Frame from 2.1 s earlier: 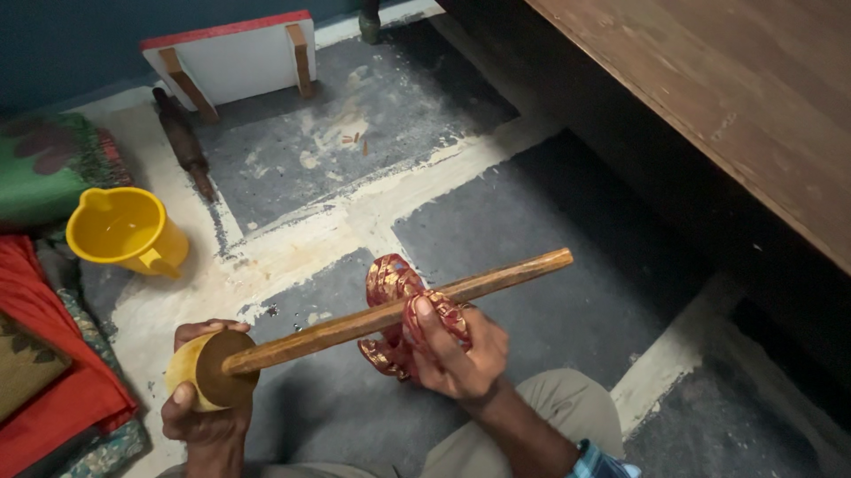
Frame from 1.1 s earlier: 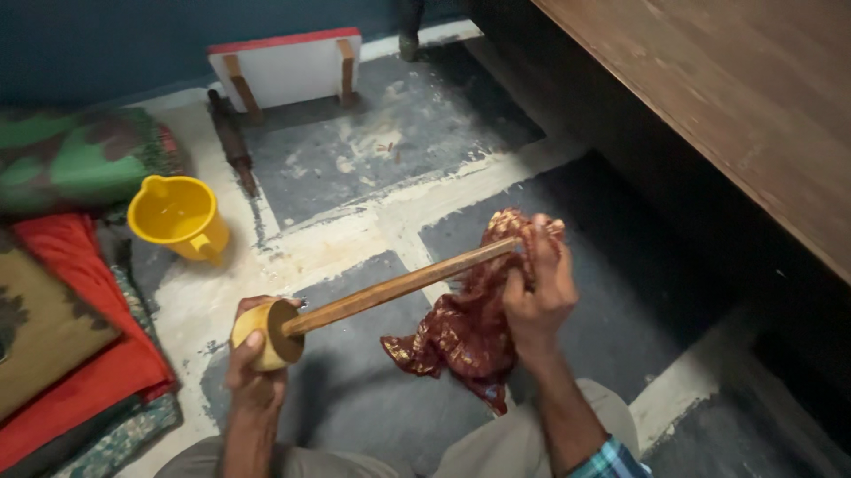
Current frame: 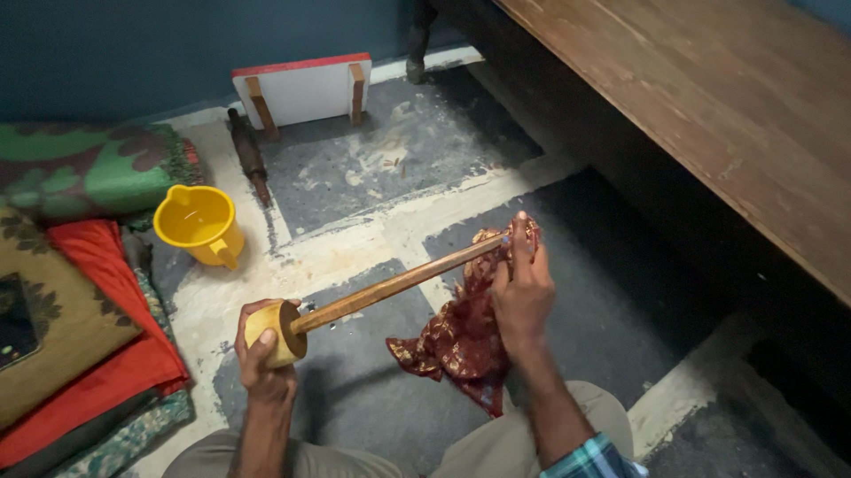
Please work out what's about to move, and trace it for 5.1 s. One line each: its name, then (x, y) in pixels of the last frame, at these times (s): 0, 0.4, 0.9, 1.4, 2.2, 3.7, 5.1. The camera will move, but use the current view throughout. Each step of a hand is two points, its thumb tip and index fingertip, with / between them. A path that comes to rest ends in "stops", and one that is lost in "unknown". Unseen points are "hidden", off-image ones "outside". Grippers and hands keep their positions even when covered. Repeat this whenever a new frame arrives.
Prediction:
wooden masher with long handle: (375, 292) (372, 295) (381, 287) (398, 283) (387, 286) (409, 283) (395, 282)
maroon and gold patterned cloth: (468, 325) (459, 332) (427, 336) (452, 333) (450, 333) (403, 342) (383, 343)
left hand: (268, 336)/(275, 302) (269, 338)/(272, 303) (277, 334)/(282, 305) (305, 327)/(302, 306) (287, 321)/(291, 303) (326, 322)/(320, 302) (315, 323)/(308, 308)
right hand: (507, 260)/(520, 217) (491, 270)/(503, 226) (442, 283)/(434, 248) (397, 322)/(386, 274) (487, 268)/(485, 221) (402, 296)/(414, 261) (387, 318)/(384, 281)

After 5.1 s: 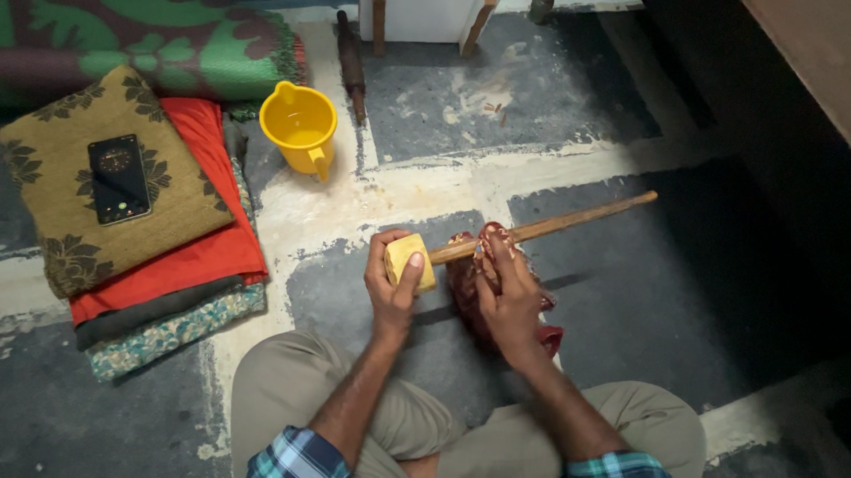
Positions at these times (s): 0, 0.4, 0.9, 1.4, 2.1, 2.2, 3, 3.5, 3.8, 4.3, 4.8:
maroon and gold patterned cloth: (473, 295) (517, 297) (519, 300) (478, 302) (523, 298) (470, 299) (518, 294) (519, 292) (477, 299) (515, 291) (476, 300)
left hand: (415, 256)/(406, 238) (418, 257)/(412, 241) (433, 261)/(418, 238) (412, 253)/(407, 235) (407, 249)/(402, 239) (408, 250)/(402, 239) (432, 254)/(417, 239) (445, 259)/(419, 237) (418, 254)/(407, 234) stops
right hand: (481, 270)/(493, 232) (446, 293)/(439, 250) (450, 286)/(443, 252) (494, 259)/(483, 229) (464, 270)/(439, 237) (489, 263)/(472, 228) (454, 278)/(440, 243) (462, 282)/(446, 243) (496, 262)/(484, 226) (449, 283)/(434, 245) (495, 263)/(495, 220)

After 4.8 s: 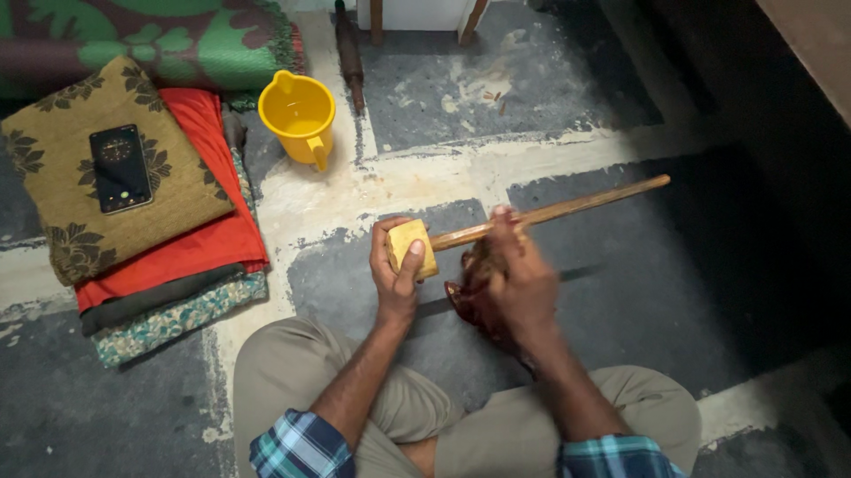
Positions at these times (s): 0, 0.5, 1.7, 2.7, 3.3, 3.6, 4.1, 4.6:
wooden masher with long handle: (511, 222) (504, 219) (492, 229) (485, 223) (479, 226) (490, 226) (490, 236) (509, 222)
maroon and gold patterned cloth: (479, 289) (500, 292) (518, 299) (560, 286) (527, 291) (575, 285) (483, 293) (512, 302)
left hand: (419, 244)/(409, 224) (404, 240)/(401, 220) (394, 241)/(394, 213) (373, 234)/(386, 205) (372, 235)/(385, 208) (374, 234)/(387, 209) (382, 246)/(388, 216) (397, 238)/(400, 214)
right hand: (497, 252)/(497, 209) (525, 239)/(523, 204) (537, 247)/(546, 205) (604, 227)/(621, 189) (535, 244)/(541, 207) (656, 219)/(690, 178) (493, 266)/(496, 221) (538, 251)/(553, 199)

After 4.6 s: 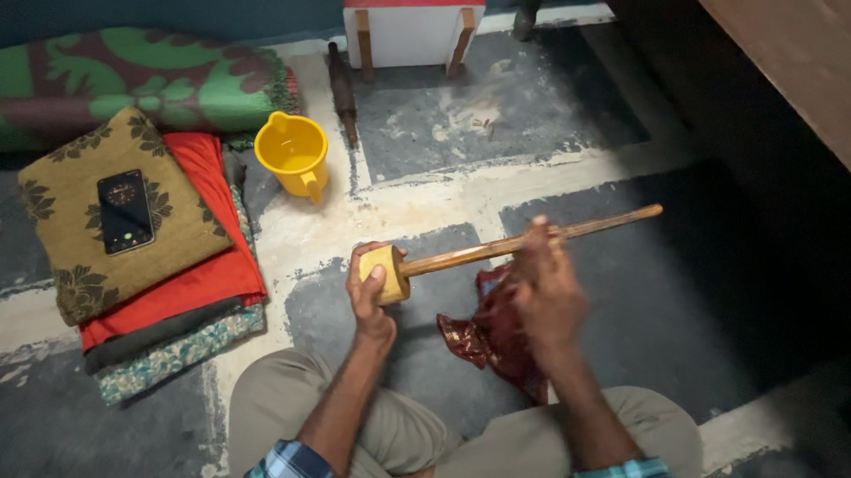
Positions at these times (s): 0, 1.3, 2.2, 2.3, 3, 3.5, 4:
wooden masher with long handle: (489, 248) (493, 249) (478, 253) (474, 251) (474, 257) (475, 255) (477, 251)
maroon and gold patterned cloth: (500, 327) (462, 317) (501, 320) (525, 321) (473, 322) (535, 321) (500, 313)
right hand: (524, 275)/(533, 224) (482, 280)/(472, 238) (534, 265)/(531, 224) (582, 256)/(593, 210) (482, 291)/(483, 244) (585, 259)/(610, 212) (523, 264)/(526, 221)

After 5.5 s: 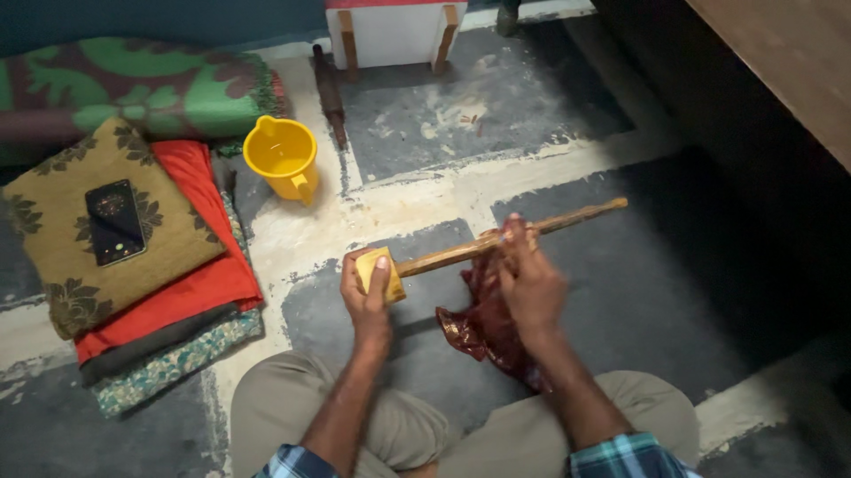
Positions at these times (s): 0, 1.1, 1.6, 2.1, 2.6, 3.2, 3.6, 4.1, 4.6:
wooden masher with long handle: (473, 247) (480, 247) (480, 237) (483, 241) (479, 237) (470, 241) (474, 247) (456, 246) (456, 249)
maroon and gold patterned cloth: (489, 312) (493, 298) (446, 302) (491, 296) (449, 314) (493, 312) (499, 300) (535, 292) (517, 300)
left hand: (383, 262)/(378, 255) (397, 269)/(385, 259) (384, 266)/(380, 257) (386, 264)/(384, 258) (384, 262)/(381, 256) (372, 262)/(370, 254) (373, 264)/(370, 252) (351, 263)/(357, 246) (346, 268)/(353, 242)
right hand: (501, 260)/(513, 219) (426, 293)/(408, 256) (449, 277)/(458, 236) (421, 299)/(406, 261) (456, 279)/(452, 235) (522, 251)/(522, 214) (432, 285)/(423, 249) (596, 222)/(614, 180) (529, 251)/(535, 215)

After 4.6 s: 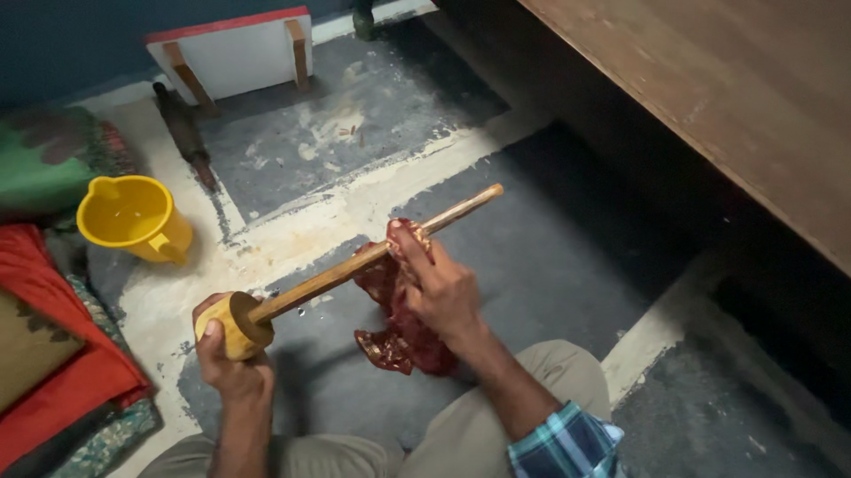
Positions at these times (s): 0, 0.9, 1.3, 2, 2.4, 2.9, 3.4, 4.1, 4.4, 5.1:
wooden masher with long handle: (339, 274) (363, 264) (365, 268) (366, 270) (365, 260) (367, 259) (369, 258) (372, 255) (360, 252) (359, 255)
maroon and gold patterned cloth: (402, 313) (385, 322) (434, 308) (417, 313) (372, 344) (348, 345) (387, 315) (383, 320) (368, 338) (386, 323)
left hand: (214, 327)/(222, 295) (233, 304)/(261, 301) (233, 304)/(266, 307) (241, 303)/(274, 310) (245, 307)/(274, 310) (250, 306)/(276, 308) (254, 307)/(275, 309) (250, 305)/(274, 305) (241, 304)/(265, 306) (234, 298)/(266, 296)
right hand: (406, 260)/(397, 226) (383, 272)/(367, 242) (471, 223)/(477, 183) (457, 232)/(453, 193) (361, 298)/(332, 259) (351, 290)/(328, 252) (323, 329)/(282, 307) (314, 337)/(276, 302) (364, 283)/(338, 249) (379, 266)/(362, 227)

